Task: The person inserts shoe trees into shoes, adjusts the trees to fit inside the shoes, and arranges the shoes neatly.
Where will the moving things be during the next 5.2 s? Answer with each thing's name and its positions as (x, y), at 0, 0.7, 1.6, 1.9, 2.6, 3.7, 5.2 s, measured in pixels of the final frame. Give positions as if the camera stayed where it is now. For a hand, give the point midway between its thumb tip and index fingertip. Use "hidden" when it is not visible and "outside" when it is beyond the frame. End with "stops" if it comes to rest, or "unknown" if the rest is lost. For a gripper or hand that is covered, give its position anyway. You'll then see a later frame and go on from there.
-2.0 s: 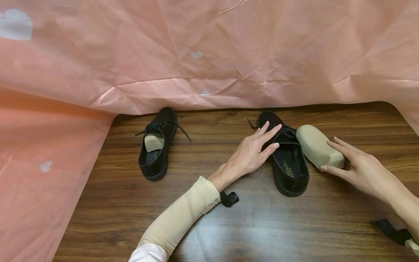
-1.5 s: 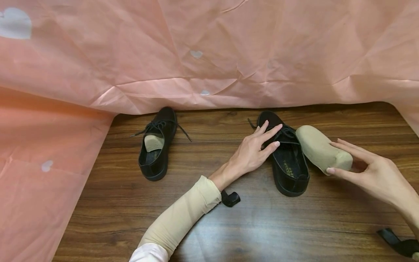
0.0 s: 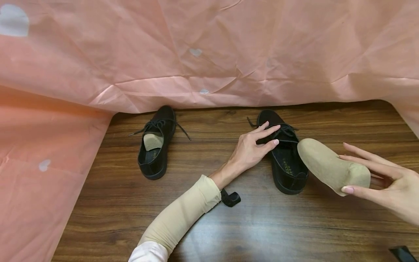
beige foam shoe tree: (333, 167) (318, 173) (303, 166) (301, 165) (295, 161) (291, 156) (287, 153)
right hand: (349, 172) (333, 180) (319, 168) (317, 163) (309, 158) (303, 154) (301, 150)

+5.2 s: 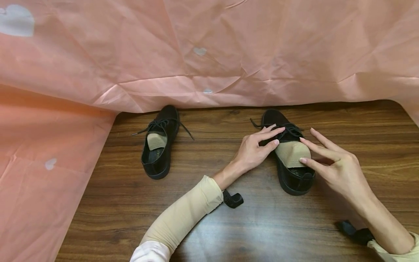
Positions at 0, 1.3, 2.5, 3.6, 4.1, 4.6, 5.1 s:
left hand: (286, 134) (287, 135) (287, 135) (291, 154) (291, 157) stops
right hand: (306, 151) (301, 145) (299, 142) (311, 161) (309, 165) (308, 165) (303, 164)

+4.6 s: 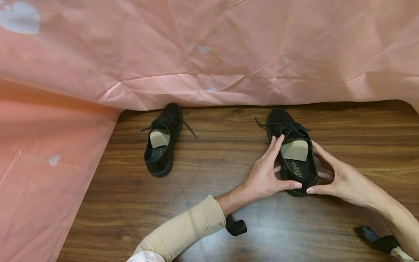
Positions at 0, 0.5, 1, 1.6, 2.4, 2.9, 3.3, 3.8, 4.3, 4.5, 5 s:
beige foam shoe tree: (295, 150) (292, 148) (281, 150) (271, 149) (251, 143) (240, 139) (234, 139) (225, 137) (219, 138) (217, 138) (209, 137)
black lace-up shoe: (293, 153) (290, 152) (279, 152) (270, 151) (251, 145) (240, 141) (234, 141) (225, 140) (219, 140) (217, 140) (210, 139)
left hand: (296, 159) (294, 159) (282, 159) (272, 158) (250, 153) (238, 150) (231, 150) (224, 149) (217, 149) (214, 148) (207, 146)
right hand: (313, 166) (308, 165) (296, 165) (285, 163) (264, 155) (252, 151) (245, 150) (236, 150) (228, 149) (226, 149) (218, 148)

